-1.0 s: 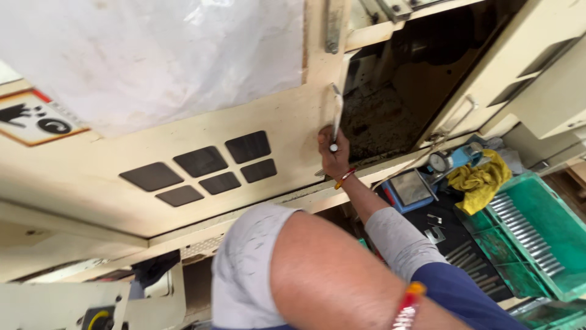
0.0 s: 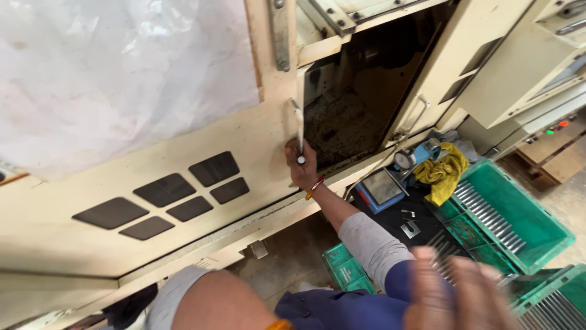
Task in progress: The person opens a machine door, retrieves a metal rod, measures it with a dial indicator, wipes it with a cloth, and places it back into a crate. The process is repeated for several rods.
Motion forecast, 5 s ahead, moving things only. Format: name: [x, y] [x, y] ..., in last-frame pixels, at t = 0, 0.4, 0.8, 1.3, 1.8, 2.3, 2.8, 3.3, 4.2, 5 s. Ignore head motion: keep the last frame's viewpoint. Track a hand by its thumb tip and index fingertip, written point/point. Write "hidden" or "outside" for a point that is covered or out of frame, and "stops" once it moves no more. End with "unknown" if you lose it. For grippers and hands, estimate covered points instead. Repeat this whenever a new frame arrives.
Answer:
left hand: [420, 232]/[443, 209] [417, 245]/[444, 221] [417, 263]/[448, 240] [405, 264]/[440, 242] [339, 168]/[357, 141] [325, 153]/[341, 122] [317, 118]/[310, 106] [317, 120]/[310, 105] [317, 132]/[320, 123] [317, 133]/[319, 129]
right hand: [287, 151]/[289, 152] [290, 150]/[292, 151] [290, 149]/[291, 151] [289, 151]/[289, 153] [311, 153]/[309, 151] [311, 151]/[297, 144] [300, 138]/[283, 132] [293, 146]/[286, 135] unknown

